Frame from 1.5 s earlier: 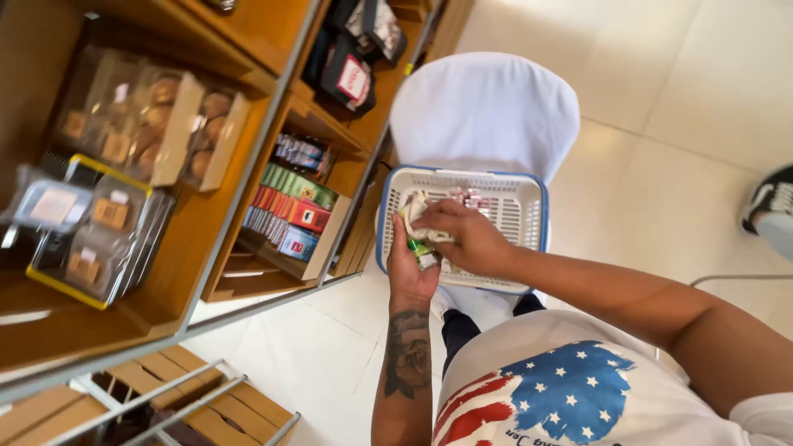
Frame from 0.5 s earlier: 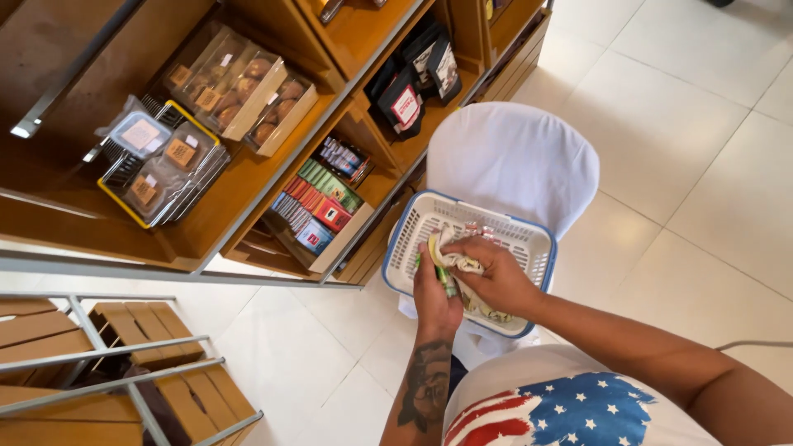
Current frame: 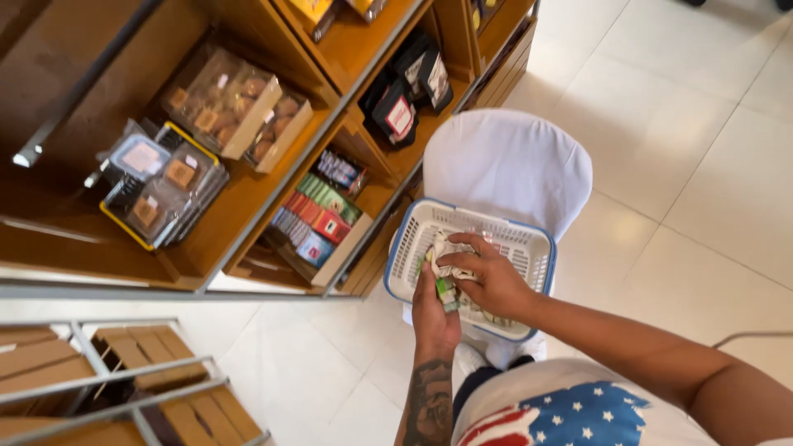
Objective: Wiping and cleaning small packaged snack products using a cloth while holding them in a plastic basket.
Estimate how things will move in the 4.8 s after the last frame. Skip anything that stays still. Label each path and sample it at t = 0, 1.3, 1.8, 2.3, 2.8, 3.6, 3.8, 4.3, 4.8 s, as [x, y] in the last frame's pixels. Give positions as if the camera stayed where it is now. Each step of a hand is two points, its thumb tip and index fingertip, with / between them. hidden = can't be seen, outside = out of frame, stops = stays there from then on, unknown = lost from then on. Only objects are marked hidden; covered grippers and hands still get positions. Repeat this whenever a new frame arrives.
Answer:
cream patterned cloth: [451, 258] [419, 266] [426, 259] [425, 248] [444, 245] [492, 292] [499, 291] [514, 299] [518, 299]
small green snack pack: [444, 287] [397, 279] [415, 288] [416, 275] [424, 270] [453, 275] [441, 267] [433, 264] [433, 264]
left hand: [421, 264]/[429, 254] [376, 259]/[385, 247] [397, 258]/[395, 244] [393, 252]/[412, 239] [411, 255]/[419, 243] [454, 286]/[446, 282] [440, 281]/[428, 277] [493, 295]/[487, 279] [499, 298]/[488, 294]
right hand: [453, 281]/[438, 263] [431, 289]/[411, 272] [423, 266]/[409, 246] [429, 262]/[412, 241] [438, 254]/[433, 229] [484, 299]/[485, 291] [492, 298]/[495, 292] [509, 295]/[513, 290] [517, 297]/[521, 292]

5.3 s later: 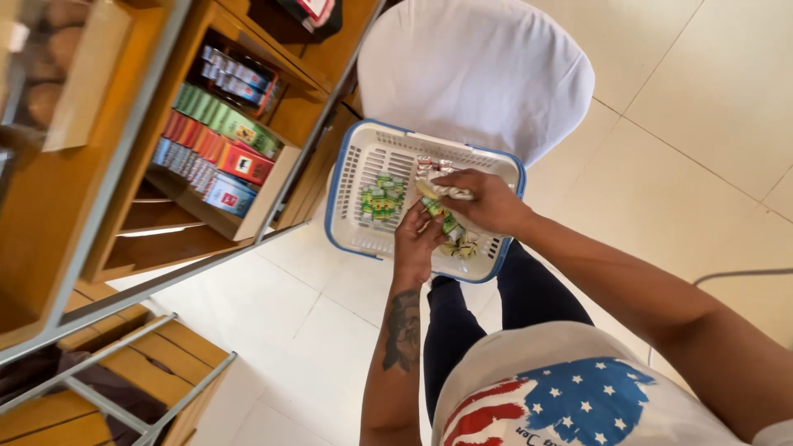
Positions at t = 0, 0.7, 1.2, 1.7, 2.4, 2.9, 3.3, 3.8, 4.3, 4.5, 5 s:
cream patterned cloth: [451, 193] [369, 248] [360, 243] [367, 261] [359, 263] [381, 283] [386, 261] [366, 255] [440, 204] [444, 248] [441, 241]
small green snack pack: [441, 217] [383, 306] [363, 321] [365, 337] [339, 321] [343, 293] [376, 299] [387, 287] [389, 236] [408, 233] [369, 213]
left hand: [438, 218]/[427, 199] [345, 233]/[365, 210] [332, 238]/[346, 215] [316, 250]/[337, 209] [319, 250]/[317, 209] [325, 240]/[334, 208] [342, 238]/[357, 211] [345, 237]/[374, 220] [394, 232]/[382, 215] [410, 238]/[400, 226] [380, 235]/[358, 239]
right hand: [443, 204]/[436, 182] [392, 264]/[359, 256] [378, 253]/[342, 243] [381, 281]/[351, 261] [377, 287]/[346, 266] [386, 300]/[356, 276] [388, 274]/[363, 250] [397, 272]/[370, 265] [432, 208]/[424, 193] [431, 242]/[428, 230] [430, 245]/[430, 235]

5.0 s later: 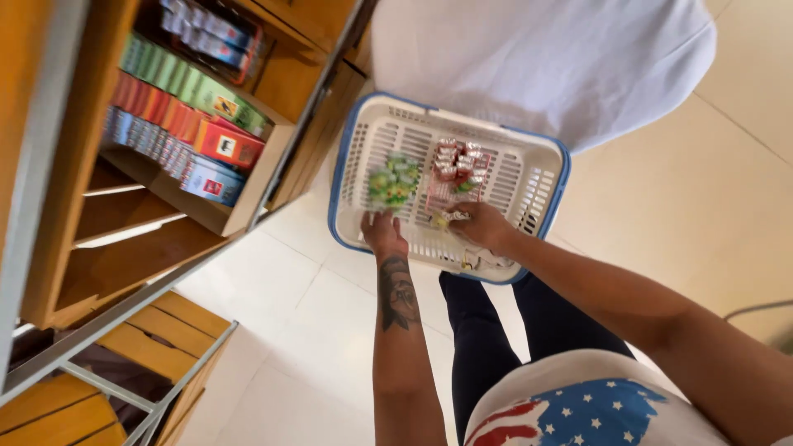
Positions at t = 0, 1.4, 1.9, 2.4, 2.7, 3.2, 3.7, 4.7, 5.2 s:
cream patterned cloth: [457, 223] [468, 212] [459, 263] [410, 279] [419, 258] [410, 248] [440, 235] [459, 240] [463, 221]
small green snack pack: [463, 187] [451, 215] [419, 253] [384, 250] [406, 272] [418, 279] [415, 269] [407, 222] [381, 194]
left hand: [387, 208]/[363, 211] [457, 217]/[446, 197] [391, 231]/[394, 202] [359, 234]/[386, 205] [369, 235]/[379, 209] [362, 245]/[396, 211] [422, 259]/[413, 227] [412, 222]/[395, 208] [390, 204]/[367, 203]
right hand: [445, 229]/[445, 216] [464, 221]/[448, 198] [455, 270]/[429, 256] [432, 293]/[399, 287] [423, 266]/[396, 246] [431, 275]/[401, 262] [448, 235]/[412, 217] [453, 262]/[440, 248] [460, 232]/[453, 219]

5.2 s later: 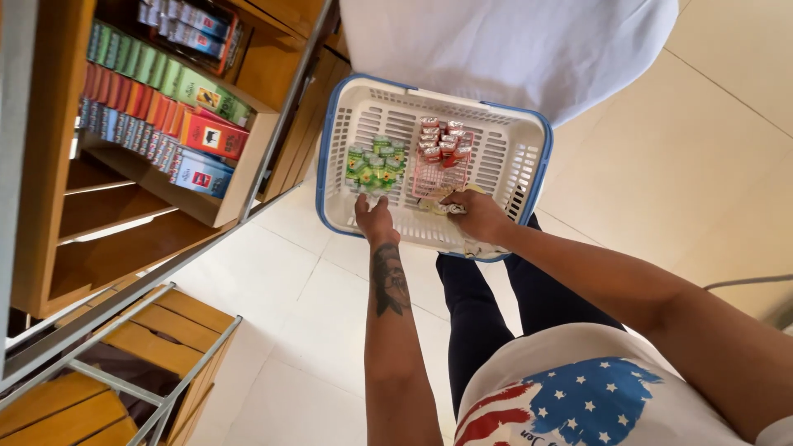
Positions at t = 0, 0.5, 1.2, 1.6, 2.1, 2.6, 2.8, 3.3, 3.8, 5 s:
cream patterned cloth: [452, 207] [495, 211] [510, 196] [473, 203] [426, 223] [425, 244] [463, 200] [460, 199] [447, 197] [417, 277]
small red snack pack: [449, 159] [449, 159] [467, 170] [451, 176] [410, 201] [390, 225] [422, 251] [450, 236] [446, 249] [396, 253]
left hand: [381, 195]/[359, 195] [469, 183]/[457, 165] [473, 176]/[459, 177] [454, 189]/[448, 174] [391, 198]/[396, 175] [377, 203]/[372, 179] [395, 207]/[391, 186] [413, 195]/[417, 169] [401, 199]/[421, 184] [356, 215]/[395, 200]
right hand: [450, 218]/[443, 206] [494, 203]/[487, 189] [503, 195]/[501, 181] [471, 204]/[460, 188] [433, 247]/[417, 234] [447, 273]/[427, 261] [467, 212]/[456, 183] [458, 218]/[446, 196] [454, 221]/[437, 201] [439, 296]/[410, 292]

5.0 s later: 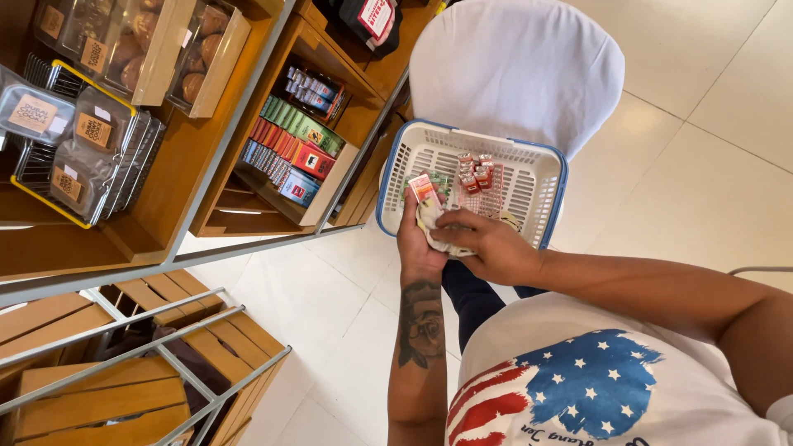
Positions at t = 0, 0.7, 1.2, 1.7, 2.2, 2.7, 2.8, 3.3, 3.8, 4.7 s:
cream patterned cloth: [440, 229] [493, 241] [485, 237] [508, 237] [516, 233] [515, 222] [517, 209] [463, 202] [468, 163] [477, 166]
small red snack pack: [425, 195] [462, 225] [434, 205] [426, 188] stops
small red snack pack: hidden hidden hidden [481, 197] [477, 203] [472, 194] [468, 196] [436, 186] [468, 201] [478, 200]
left hand: [402, 190]/[431, 184] [460, 225]/[455, 213] [442, 222]/[428, 214] [488, 207]/[475, 193] [487, 205]/[474, 202] [478, 195]/[471, 191] [474, 194]/[468, 190] [421, 171]/[421, 157] [438, 168]/[466, 160] [443, 161]/[474, 152]
right hand: [456, 249]/[434, 238] [471, 230]/[472, 222] [459, 230]/[460, 223] [493, 228]/[497, 222] [510, 225]/[512, 220] [510, 213]/[513, 207] [511, 201]/[511, 191] [472, 223]/[461, 211] [472, 190]/[462, 172] [483, 194]/[472, 174]

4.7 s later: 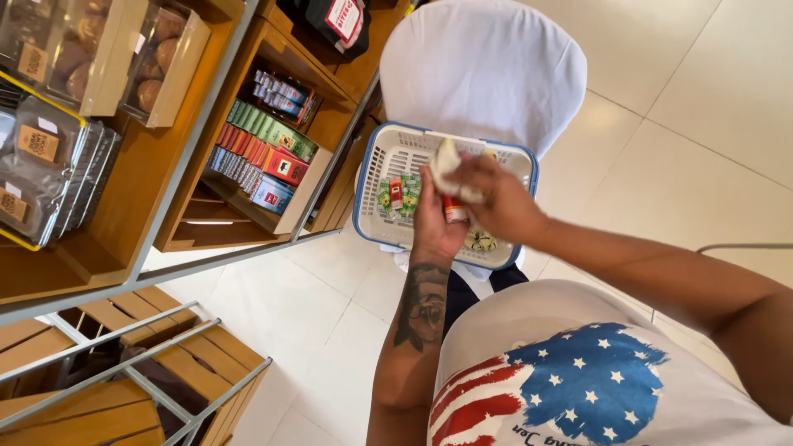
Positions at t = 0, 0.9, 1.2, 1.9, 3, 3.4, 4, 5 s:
cream patterned cloth: [451, 173] [452, 160] [435, 216] [474, 230] [489, 236] [488, 238] [469, 198] [463, 220]
small red snack pack: [454, 207] [450, 201] [422, 189] [413, 208] [391, 200] [391, 200] [391, 200] hidden
small red snack pack: hidden hidden hidden [461, 175] [450, 182] [454, 183] [456, 198] [428, 208]
left hand: [416, 168]/[448, 158] [432, 181]/[445, 170] [406, 178]/[432, 177] [426, 229]/[405, 206] [454, 199]/[442, 190] [456, 195]/[446, 193] [448, 187]/[447, 182] [413, 179]/[427, 171]
right hand: [458, 202]/[446, 182] [456, 182]/[448, 161] [449, 241]/[432, 225] [459, 237]/[459, 228] [482, 243]/[486, 235] [482, 245]/[485, 237] [467, 210]/[467, 191] [467, 236]/[461, 212]

